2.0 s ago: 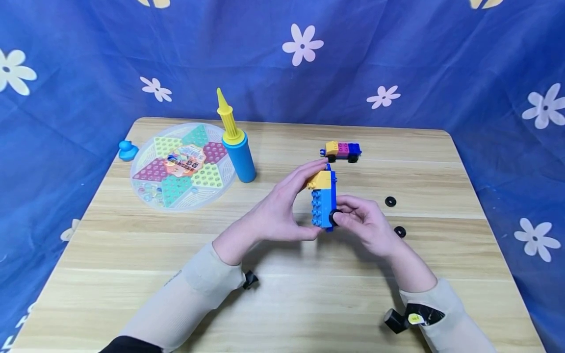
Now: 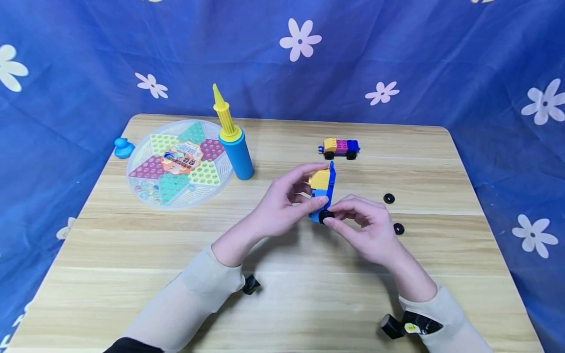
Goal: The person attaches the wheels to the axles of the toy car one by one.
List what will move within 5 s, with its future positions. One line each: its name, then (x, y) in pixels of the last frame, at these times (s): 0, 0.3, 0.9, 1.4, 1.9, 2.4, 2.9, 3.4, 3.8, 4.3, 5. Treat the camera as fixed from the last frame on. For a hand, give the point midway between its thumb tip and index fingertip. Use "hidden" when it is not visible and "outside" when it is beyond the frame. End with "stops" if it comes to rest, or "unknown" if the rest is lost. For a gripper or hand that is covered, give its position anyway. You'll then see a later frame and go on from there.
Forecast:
blue and yellow toy block car: (322, 192) (320, 193) (311, 192) (310, 192) (314, 197) (317, 196) (316, 198) (319, 201) stops
black toy wheel: (327, 217) (324, 217) (317, 214) (316, 215) (319, 220) (322, 219) (323, 222) (325, 225) (325, 226) stops
black toy wheel: hidden hidden (358, 203) (359, 203) (357, 198) (356, 188) (349, 189) (335, 192) (330, 192) stops
left hand: (312, 183) (309, 183) (302, 181) (300, 181) (303, 186) (306, 185) (307, 187) (309, 188) (310, 190) stops
right hand: (314, 218) (323, 215) (346, 198) (342, 203) (340, 199) (340, 187) (331, 192) (318, 194) (313, 194) stops

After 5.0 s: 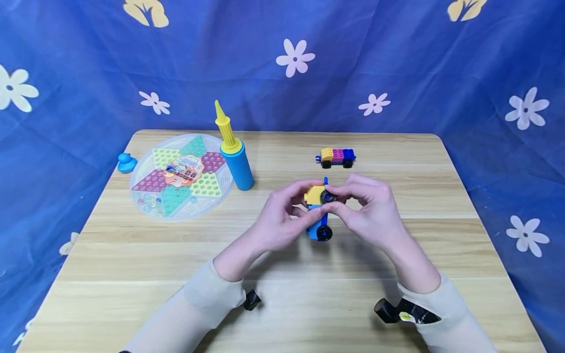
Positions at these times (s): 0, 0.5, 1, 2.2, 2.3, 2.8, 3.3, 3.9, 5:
black toy wheel: (328, 198) (325, 197) (320, 198) (327, 206) (327, 206) (327, 212) (329, 217) (334, 223) hidden
left hand: (310, 198) (306, 198) (302, 199) (307, 205) (307, 205) (306, 205) (309, 210) (309, 215) (304, 200)
right hand: (310, 199) (307, 202) (303, 202) (310, 210) (310, 210) (318, 200) (309, 214) (310, 220) (315, 217)

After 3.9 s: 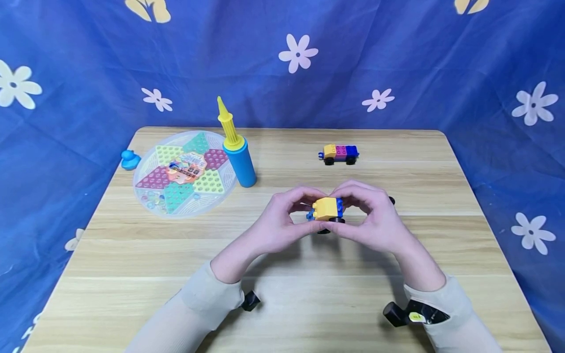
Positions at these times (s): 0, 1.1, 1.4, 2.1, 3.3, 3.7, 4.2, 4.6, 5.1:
blue and yellow toy block car: (326, 211) (328, 201) (328, 199) (322, 201) (309, 194) (307, 196) (304, 195) (305, 196) (308, 195)
black toy wheel: (324, 230) hidden hidden hidden (317, 175) stops
black toy wheel: (337, 221) hidden hidden hidden (319, 203) (316, 204) (313, 204) (315, 205) (318, 207)
black toy wheel: (391, 201) (391, 201) (391, 201) (391, 201) (391, 201) (391, 201) (389, 201) (386, 189) (370, 188)
left hand: (312, 213) (307, 197) (305, 188) (305, 186) (295, 181) (294, 184) (291, 182) (293, 182) (295, 177)
right hand: (313, 217) (317, 214) (318, 217) (313, 224) (358, 193) (370, 192) (372, 200) (371, 189) (355, 191)

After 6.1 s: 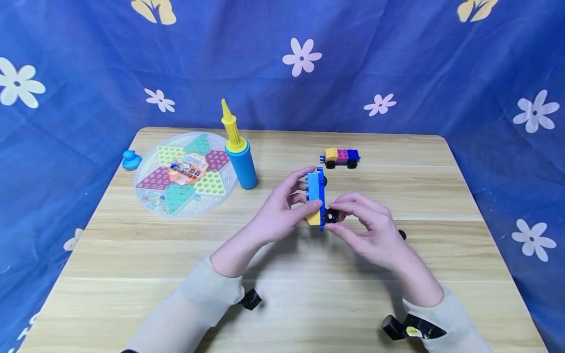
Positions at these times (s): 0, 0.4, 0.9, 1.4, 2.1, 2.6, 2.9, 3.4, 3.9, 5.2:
black toy wheel: (325, 181) (326, 180) hidden hidden hidden hidden hidden hidden hidden (314, 176)
black toy wheel: (331, 216) (326, 216) (328, 214) (327, 216) (326, 215) (325, 213) (324, 213) (325, 211) (325, 213) (315, 215)
left hand: (304, 185) (305, 185) (306, 183) (306, 184) (304, 183) (303, 183) (303, 183) (302, 182) (302, 184) (292, 178)
right hand: (313, 218) (307, 219) (310, 216) (310, 218) (309, 218) (306, 216) (305, 218) (305, 217) (306, 217) (377, 217)

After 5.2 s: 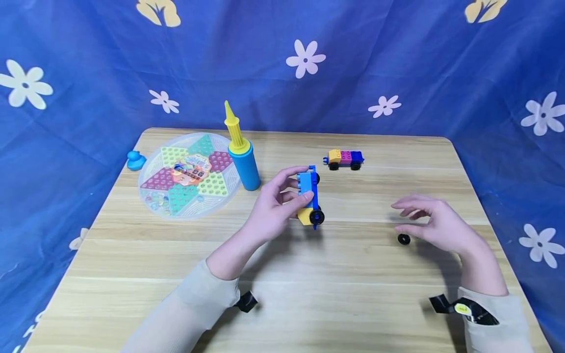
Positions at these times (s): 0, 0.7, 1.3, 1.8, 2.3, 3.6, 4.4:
blue and yellow toy block car: (309, 198) (310, 197) (313, 202) (315, 204) (316, 207) (322, 211) (321, 213)
black toy wheel: (317, 178) (318, 178) (322, 183) (324, 186) (327, 188) hidden hidden
black toy wheel: (317, 218) (318, 218) (320, 222) (322, 225) (323, 228) (330, 231) (329, 233)
black toy wheel: (403, 238) (403, 236) (390, 218) (372, 205) (352, 202) (330, 199) (329, 201)
left hand: (294, 181) (295, 180) (298, 186) (302, 188) (304, 191) (311, 197) (309, 199)
right hand: (380, 220) (385, 240) (372, 223) (355, 211) (333, 204) (312, 199) (312, 202)

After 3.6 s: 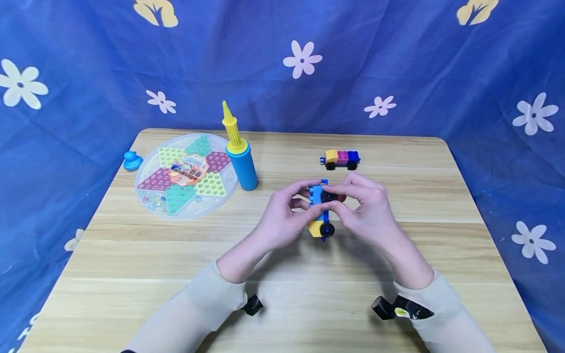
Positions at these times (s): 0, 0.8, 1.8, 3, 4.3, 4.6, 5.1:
black toy wheel: hidden hidden hidden hidden (327, 188) (329, 193) (332, 200)
black toy wheel: (328, 229) (326, 232) (326, 234) (326, 232) hidden hidden (304, 222)
black toy wheel: (328, 196) (326, 198) (328, 201) (325, 197) (334, 209) (335, 216) (339, 216)
left hand: (308, 196) (307, 198) (307, 198) (304, 194) (305, 204) (307, 210) (310, 208)
right hand: (309, 197) (309, 201) (310, 205) (308, 201) (317, 200) (312, 208) (318, 214)

